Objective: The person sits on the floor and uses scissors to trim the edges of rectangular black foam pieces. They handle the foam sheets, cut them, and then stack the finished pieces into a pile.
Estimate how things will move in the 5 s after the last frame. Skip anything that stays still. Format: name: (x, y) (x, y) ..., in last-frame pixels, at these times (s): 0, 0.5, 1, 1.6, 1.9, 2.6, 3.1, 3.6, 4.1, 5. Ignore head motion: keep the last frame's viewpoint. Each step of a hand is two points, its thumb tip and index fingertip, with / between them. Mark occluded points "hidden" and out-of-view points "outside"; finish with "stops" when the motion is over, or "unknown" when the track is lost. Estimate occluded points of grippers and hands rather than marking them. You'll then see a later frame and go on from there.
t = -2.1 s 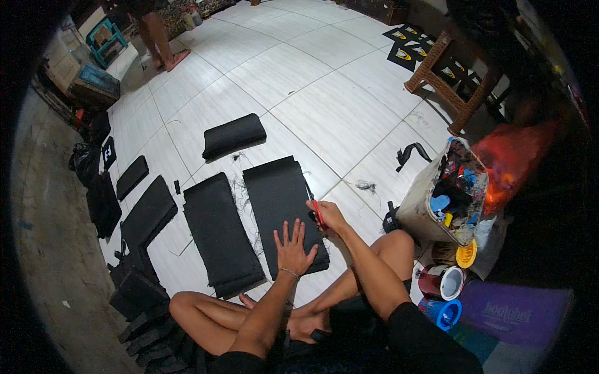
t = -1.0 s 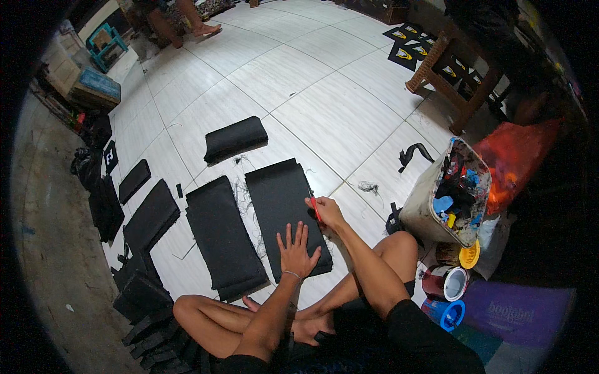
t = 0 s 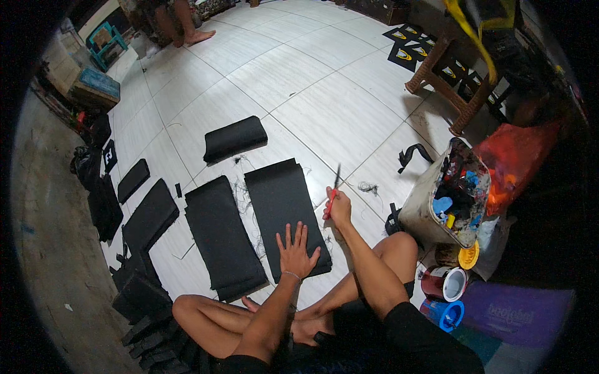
red-handled scissors: (334, 190) (329, 194) (315, 202) (328, 203) (335, 219) (316, 207) (303, 213) (334, 202) (331, 199) (330, 204)
right hand: (328, 188)/(327, 195) (322, 192)/(322, 201) (310, 198)/(314, 211) (322, 202)/(323, 206) (336, 214)/(338, 223) (320, 210)/(326, 202) (313, 215)/(316, 201) (339, 204)/(345, 195) (338, 205)/(348, 192) (275, 219)/(275, 196)

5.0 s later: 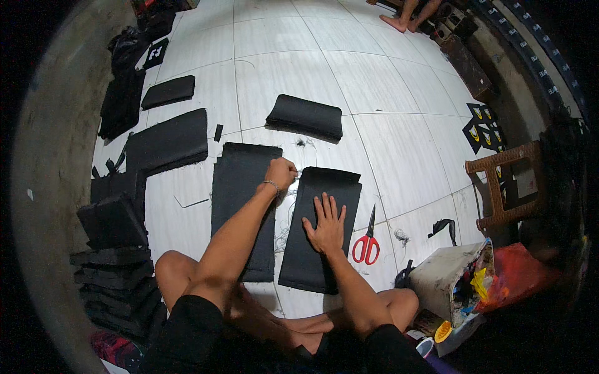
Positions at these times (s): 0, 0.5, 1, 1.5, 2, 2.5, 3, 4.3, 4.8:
red-handled scissors: (369, 237) (369, 237) (369, 237) (369, 237) (369, 237) (369, 237) (369, 237) (369, 237) (383, 236)
stack of black rectangular sheets: (320, 228) (320, 228) (320, 228) (320, 228) (321, 226) (340, 229) stops
tangle of loose black threads: (296, 179) (293, 172) (291, 166) (292, 178) stops
left hand: (294, 174)/(293, 173) (299, 184)/(306, 160) (284, 158)/(286, 150) (305, 277)/(289, 256) (305, 267)/(286, 252) (321, 272)/(308, 256) (296, 266)/(289, 254) (319, 270)/(306, 265) (303, 248)/(300, 228)
right hand: (306, 220)/(319, 199) (305, 221)/(318, 199) (305, 220)/(317, 199) (314, 219)/(327, 198) (339, 247)/(352, 243) (371, 244)/(378, 239) (359, 251)/(371, 249) (354, 248)/(362, 250) (386, 239)/(391, 229)

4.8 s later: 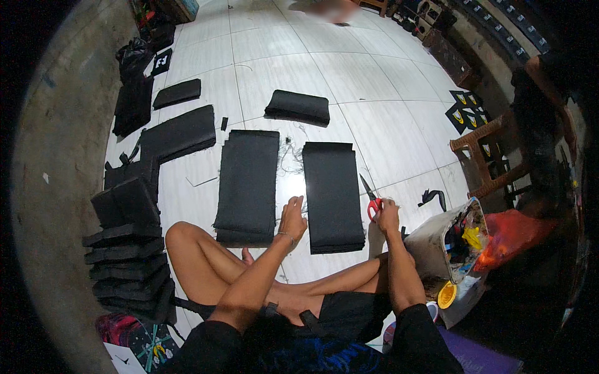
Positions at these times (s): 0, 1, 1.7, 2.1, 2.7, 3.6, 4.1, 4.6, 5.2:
red-handled scissors: (373, 200) (359, 222) (314, 251) (315, 247) (315, 243) (313, 239) (314, 239) (313, 226) (312, 220)
left hand: (303, 218)/(299, 199) (294, 210)/(293, 210) stops
right hand: (380, 209)/(383, 200) (359, 226)/(354, 223) (307, 251)/(310, 262) (310, 245)/(313, 256) (309, 240)/(312, 253) (310, 233)/(314, 252) (310, 235)/(315, 253) (310, 224)/(316, 240) (309, 216)/(315, 233)

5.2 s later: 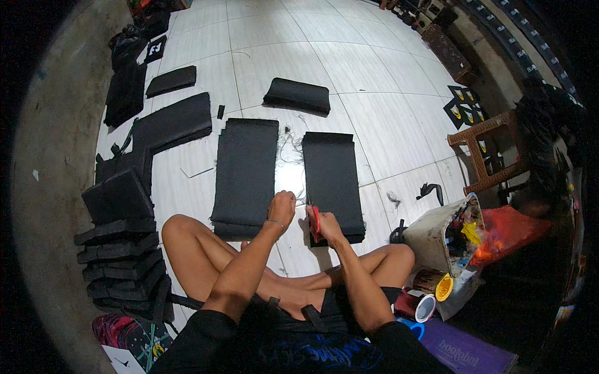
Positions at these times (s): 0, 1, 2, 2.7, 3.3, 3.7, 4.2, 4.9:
red-handled scissors: (314, 212) (312, 219) (311, 202) (311, 200) (310, 197) (309, 187) (309, 184) (308, 179)
left hand: (293, 199)/(292, 200) (298, 172)/(299, 162) (295, 168)/(293, 168) stops
right hand: (308, 208)/(313, 225) (307, 217)/(313, 231) (305, 198)/(309, 213) (305, 196)/(311, 211) (303, 193)/(309, 208) (302, 184)/(310, 200) (302, 180)/(309, 197) (301, 176)/(308, 193)

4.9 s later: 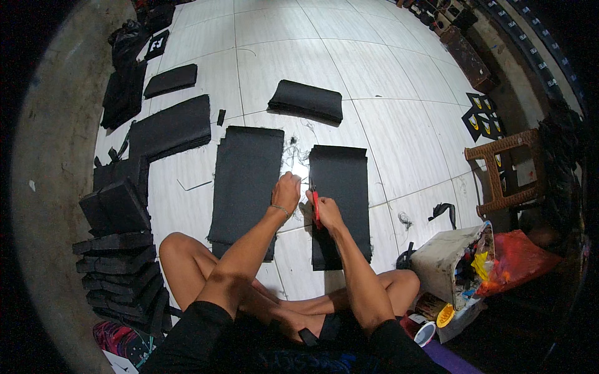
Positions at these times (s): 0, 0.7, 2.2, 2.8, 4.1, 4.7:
red-handled scissors: (314, 196) (314, 197) (316, 197) (312, 190) (312, 194) (341, 228)
left hand: (299, 181)/(298, 181) (299, 181)/(298, 180) (299, 181)/(298, 179) (299, 182)/(298, 179) (299, 170)/(297, 167) (304, 178)/(303, 167)
right hand: (307, 193)/(314, 210) (307, 194)/(314, 211) (309, 193)/(314, 209) (306, 188)/(313, 201) (305, 192)/(312, 204) (338, 224)/(332, 233)

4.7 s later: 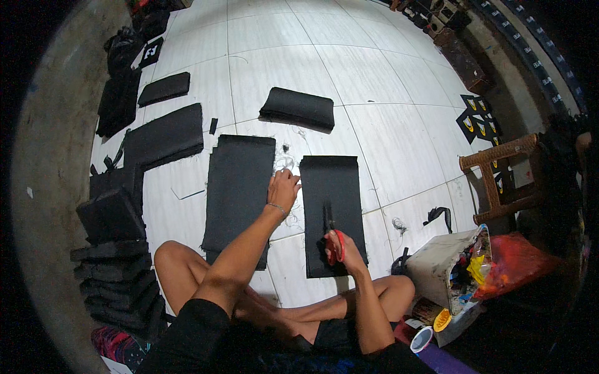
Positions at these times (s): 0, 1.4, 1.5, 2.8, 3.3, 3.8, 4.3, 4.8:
red-handled scissors: (333, 235) (354, 249) (353, 249) (355, 246) (366, 240) (367, 237) (364, 235) (372, 232)
tangle of loose black threads: (286, 164) (297, 247) (296, 247) (297, 269) hidden hidden hidden hidden
left hand: (296, 185)/(295, 175) (295, 255)/(295, 233) (296, 254)/(296, 231) (309, 215)/(303, 223) (319, 256)/(305, 254) (331, 247)/(308, 242) (319, 235)/(316, 241) (320, 241)/(317, 239)
right hand: (330, 231)/(325, 240) (349, 246)/(345, 255) (349, 246)/(345, 255) (356, 246)/(356, 243) (364, 245)/(370, 242) (365, 239)/(368, 240) (362, 238)/(366, 239) (365, 236)/(374, 237)

